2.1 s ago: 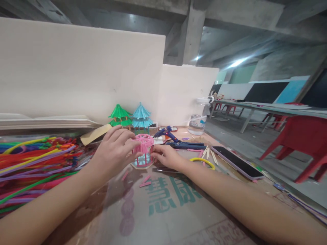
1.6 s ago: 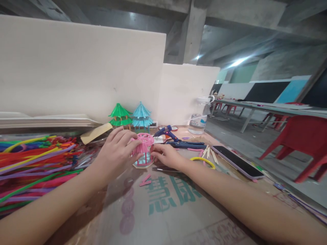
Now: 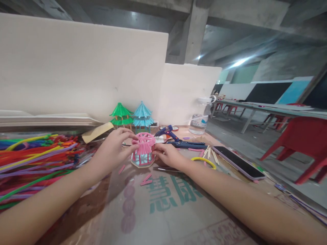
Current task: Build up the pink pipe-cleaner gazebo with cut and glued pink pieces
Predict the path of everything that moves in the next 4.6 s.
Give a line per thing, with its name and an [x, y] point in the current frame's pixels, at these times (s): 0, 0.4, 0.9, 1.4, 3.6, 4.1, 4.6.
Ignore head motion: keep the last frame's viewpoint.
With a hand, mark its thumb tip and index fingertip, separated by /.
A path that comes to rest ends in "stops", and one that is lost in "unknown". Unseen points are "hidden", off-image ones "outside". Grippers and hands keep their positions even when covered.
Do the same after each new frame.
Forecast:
clear water bottle with white lid: [201, 116] [201, 116] [201, 116] [201, 116] [198, 114] [261, 107] [133, 158]
left hand: [139, 144]/[138, 141] [141, 148]/[145, 140] [148, 154]/[145, 139] [141, 148]/[139, 147] unknown
right hand: [154, 153]/[151, 156] [152, 155]/[151, 158] [152, 155]/[150, 157] [151, 156]/[150, 157] [194, 106]/[204, 102] [247, 90]/[253, 90] [121, 161]/[128, 130]

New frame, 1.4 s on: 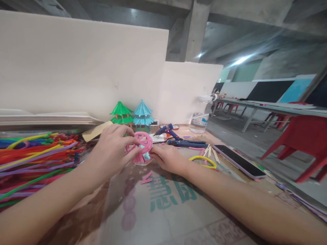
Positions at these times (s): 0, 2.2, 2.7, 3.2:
clear water bottle with white lid: [201, 114] [198, 113] [263, 105] [132, 156]
right hand: [151, 154]/[150, 155] [195, 105]/[205, 101] [249, 88]/[255, 88] [120, 159]/[128, 128]

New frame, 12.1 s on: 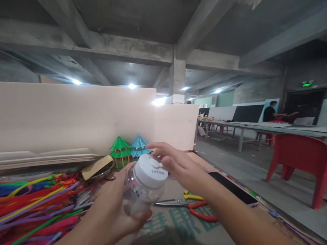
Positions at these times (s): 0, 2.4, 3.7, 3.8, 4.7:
clear water bottle with white lid: [143, 185] [195, 144] stops
long pink pipe cleaner: hidden [164, 175] [164, 175] [164, 175] [175, 164]
left hand: [145, 203]/[142, 161] [141, 211]/[139, 223] unknown
right hand: [155, 159]/[145, 150] [199, 142]/[205, 139] [173, 179]/[172, 181] [176, 177]/[174, 178] [178, 165]/[172, 163]

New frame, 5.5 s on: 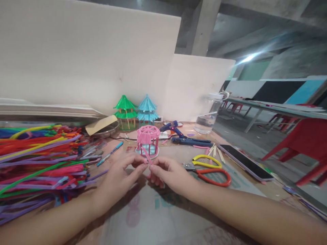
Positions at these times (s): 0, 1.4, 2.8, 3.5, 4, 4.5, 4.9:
long pink pipe cleaner: [147, 157] [153, 159] [152, 161] [153, 163] [158, 159] [154, 160] [155, 158]
left hand: [145, 163]/[146, 168] [150, 166]/[149, 172] [151, 168]/[153, 174] [152, 170]/[155, 175] [150, 163]/[147, 173] [152, 167]/[152, 176] [152, 169]/[153, 173]
right hand: [146, 167]/[151, 173] [157, 155]/[156, 154] [156, 153]/[150, 154] [155, 156]/[150, 156] [152, 157]/[152, 163] [151, 162]/[151, 164] [149, 164]/[151, 165]

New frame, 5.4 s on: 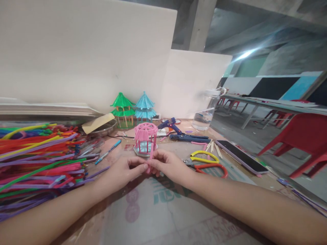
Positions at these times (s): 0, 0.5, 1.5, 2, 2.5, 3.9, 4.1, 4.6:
long pink pipe cleaner: [151, 156] [148, 154] [149, 155] [150, 155] [150, 155] [149, 155] [148, 154] [145, 152]
right hand: [144, 161]/[150, 164] [145, 161]/[149, 164] [146, 160]/[149, 162] [147, 158]/[151, 159] [146, 160]/[151, 160] [147, 159]/[150, 160] [146, 157]/[150, 158] [187, 162]/[183, 163]

